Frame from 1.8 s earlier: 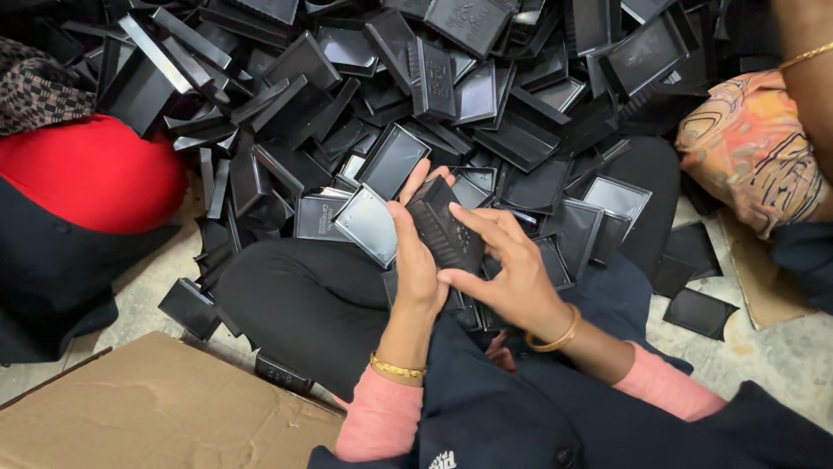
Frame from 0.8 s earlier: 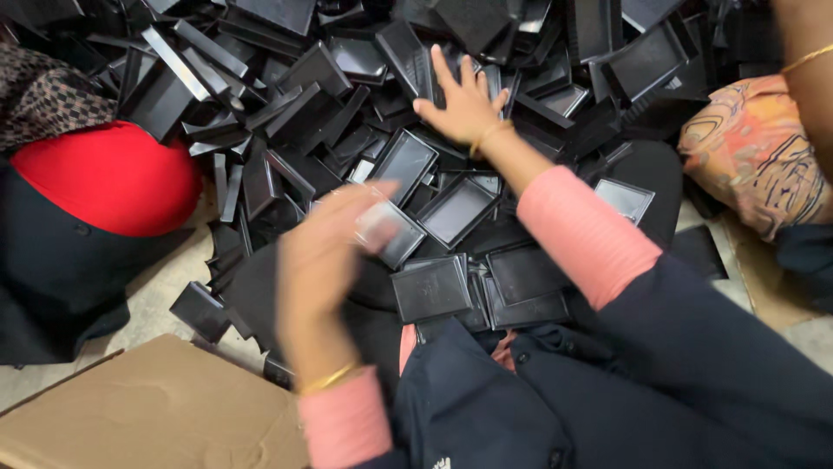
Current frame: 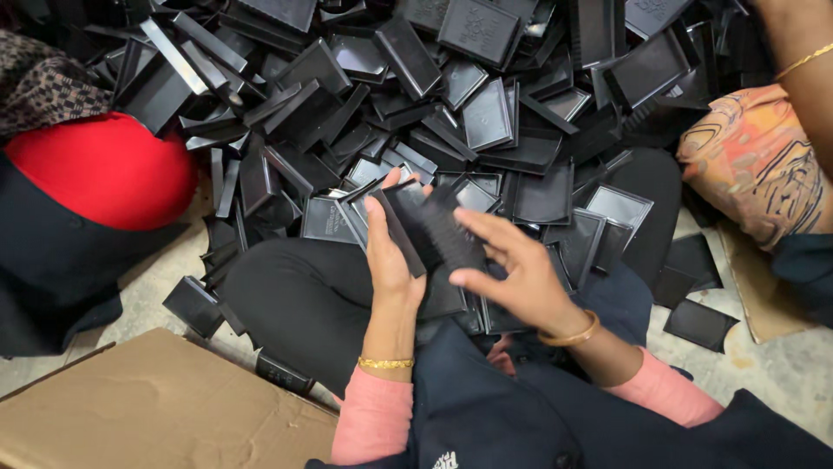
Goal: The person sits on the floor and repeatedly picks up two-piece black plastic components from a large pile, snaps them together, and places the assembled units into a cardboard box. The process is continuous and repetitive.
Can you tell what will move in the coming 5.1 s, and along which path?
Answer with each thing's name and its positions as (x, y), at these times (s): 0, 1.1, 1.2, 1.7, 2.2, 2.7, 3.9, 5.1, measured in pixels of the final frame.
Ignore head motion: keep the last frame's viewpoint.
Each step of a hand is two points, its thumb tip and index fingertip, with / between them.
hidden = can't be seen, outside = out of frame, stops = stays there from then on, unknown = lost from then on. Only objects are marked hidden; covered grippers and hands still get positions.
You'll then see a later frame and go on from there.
black ribbed plastic case: hidden hidden hidden (638, 220) (465, 241) (475, 241) hidden hidden
flat black plastic lid: (401, 166) (401, 166) (401, 166) (441, 220) (436, 232) hidden hidden hidden
black ribbed plastic case: (649, 69) (649, 69) (649, 69) (649, 69) (649, 69) (649, 69) (624, 84) (479, 246)
flat black plastic lid: (472, 199) (472, 199) (472, 199) (472, 199) hidden hidden (473, 217) hidden
left hand: (367, 199)/(400, 171) (98, 426)/(132, 415) (169, 387)/(207, 369) (423, 218)/(404, 188) (412, 205)/(438, 173) (449, 214)/(466, 179) (465, 197)/(448, 162) (435, 208)/(461, 182)
right hand: (454, 281)/(457, 213) (633, 139)/(628, 116) (669, 109)/(665, 84) (633, 254)/(631, 195) (474, 290)/(482, 218) (489, 279)/(489, 215) (617, 141)/(610, 74) (486, 258)/(475, 213)

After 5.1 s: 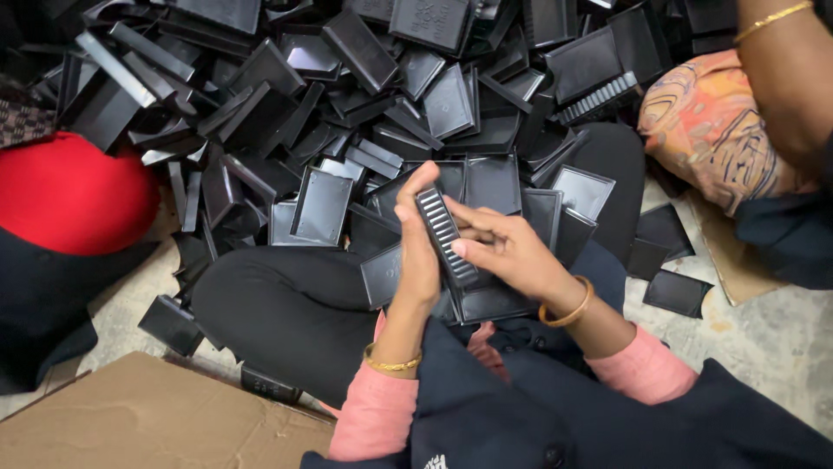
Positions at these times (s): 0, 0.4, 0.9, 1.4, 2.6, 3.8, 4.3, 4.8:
black ribbed plastic case: (446, 236) (429, 226) hidden hidden hidden hidden hidden hidden
black ribbed plastic case: (597, 100) (597, 100) (591, 100) (604, 171) (442, 216) hidden hidden hidden
flat black plastic lid: (393, 198) (393, 198) (393, 198) (392, 176) (438, 236) hidden hidden hidden
left hand: (401, 202)/(427, 173) (387, 209)/(381, 224) (394, 227)/(397, 198) (382, 163)/(368, 129) (410, 190)/(392, 214) unknown
right hand: (460, 247)/(445, 203) (452, 263)/(443, 232) (603, 105)/(612, 69) (594, 208)/(621, 169) (473, 246)/(466, 227) unknown

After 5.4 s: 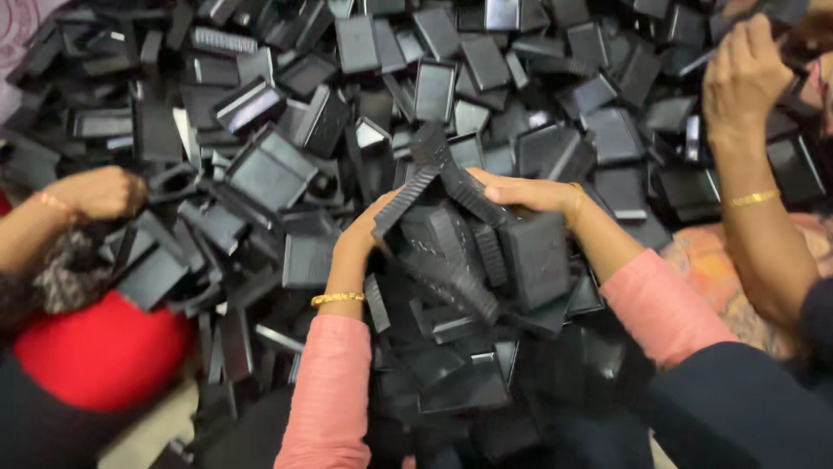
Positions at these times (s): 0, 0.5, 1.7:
bunch of black plastic cases: (466, 234) (474, 325) (474, 325)
left hand: (417, 204)/(424, 177) (374, 294)/(380, 274) (373, 312)/(370, 292)
right hand: (494, 193)/(455, 177) (536, 313)/(540, 230) (542, 325)/(592, 263)

